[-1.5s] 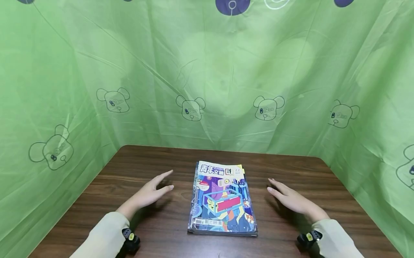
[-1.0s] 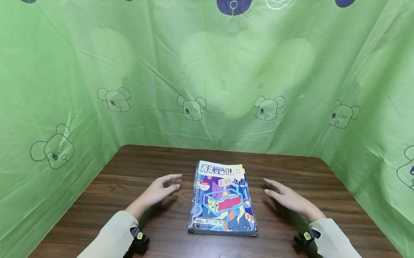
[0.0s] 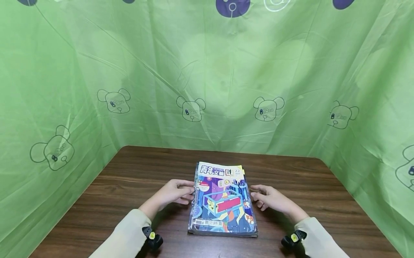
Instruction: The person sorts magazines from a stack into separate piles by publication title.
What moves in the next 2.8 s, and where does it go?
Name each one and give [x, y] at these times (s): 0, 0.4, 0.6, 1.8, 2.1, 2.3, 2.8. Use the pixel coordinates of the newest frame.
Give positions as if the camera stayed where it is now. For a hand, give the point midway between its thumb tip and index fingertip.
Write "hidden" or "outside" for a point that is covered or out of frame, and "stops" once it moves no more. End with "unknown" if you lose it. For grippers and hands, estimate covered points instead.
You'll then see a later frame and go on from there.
colorful cartoon-cover magazine: [223, 198] [222, 198] [226, 198] [230, 194] [231, 193] [233, 192] [241, 190]
left hand: [193, 189] [194, 189] [197, 189] [200, 188] [201, 189] [201, 190] [211, 192]
right hand: [251, 192] [248, 193] [248, 194] [251, 191] [252, 190] [254, 189] [263, 188]

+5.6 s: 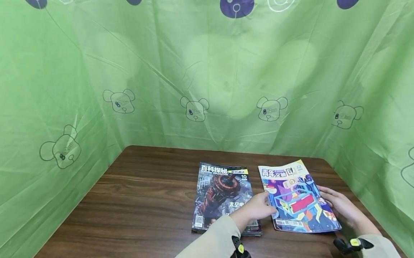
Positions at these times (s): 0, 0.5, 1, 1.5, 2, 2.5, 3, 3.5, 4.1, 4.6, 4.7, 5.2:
left hand: [274, 203] [275, 204] [274, 199] [255, 189] [229, 182] [206, 183] [195, 190] [195, 191] [198, 191] stops
right hand: [315, 191] [322, 194] [318, 190] [298, 188] [275, 188] [261, 189] [255, 191] [252, 194] [253, 194] [255, 190] stops

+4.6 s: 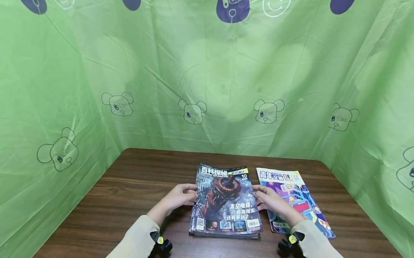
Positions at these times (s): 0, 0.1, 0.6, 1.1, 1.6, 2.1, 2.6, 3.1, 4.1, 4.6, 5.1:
dark sci-fi-cover magazine: [226, 199] [226, 198] [227, 197] [224, 194] [213, 192] [199, 191] [185, 189] [170, 187] [157, 191] stops
left hand: [196, 193] [196, 192] [197, 193] [194, 190] [184, 188] [170, 187] [156, 185] [140, 184] [129, 189] stops
right hand: [252, 192] [253, 191] [254, 191] [250, 190] [241, 188] [226, 185] [212, 183] [196, 182] [181, 184] stops

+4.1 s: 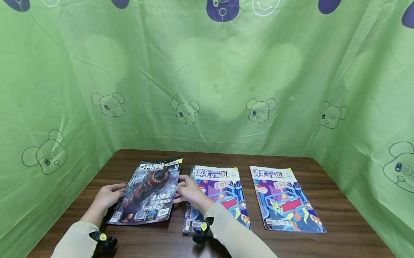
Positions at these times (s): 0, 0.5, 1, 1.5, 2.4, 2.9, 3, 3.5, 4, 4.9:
left hand: [121, 191] [119, 190] [120, 189] [121, 189] [136, 184] [152, 184] [155, 184] [171, 184] [186, 188] [190, 191]
right hand: [174, 184] [172, 185] [173, 186] [174, 186] [185, 183] [199, 183] [202, 182] [219, 181] [235, 184] [245, 191]

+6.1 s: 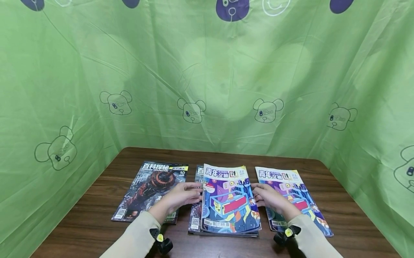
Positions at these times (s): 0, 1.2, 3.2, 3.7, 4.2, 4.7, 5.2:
colorful cartoon-cover magazine: [230, 198] [231, 195] [282, 193] [294, 195] [292, 198] stops
left hand: [199, 191] [203, 195] [254, 194] [267, 201] stops

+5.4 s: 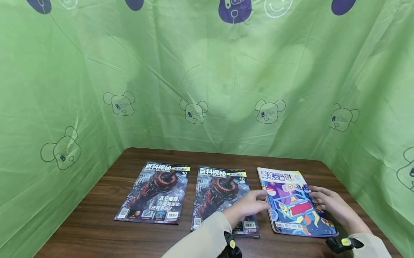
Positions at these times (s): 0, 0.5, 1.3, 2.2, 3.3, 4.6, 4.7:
left hand: [270, 202] [256, 193] [230, 186] [203, 186] [196, 192] stops
right hand: [313, 191] [294, 189] [264, 189] [254, 193] stops

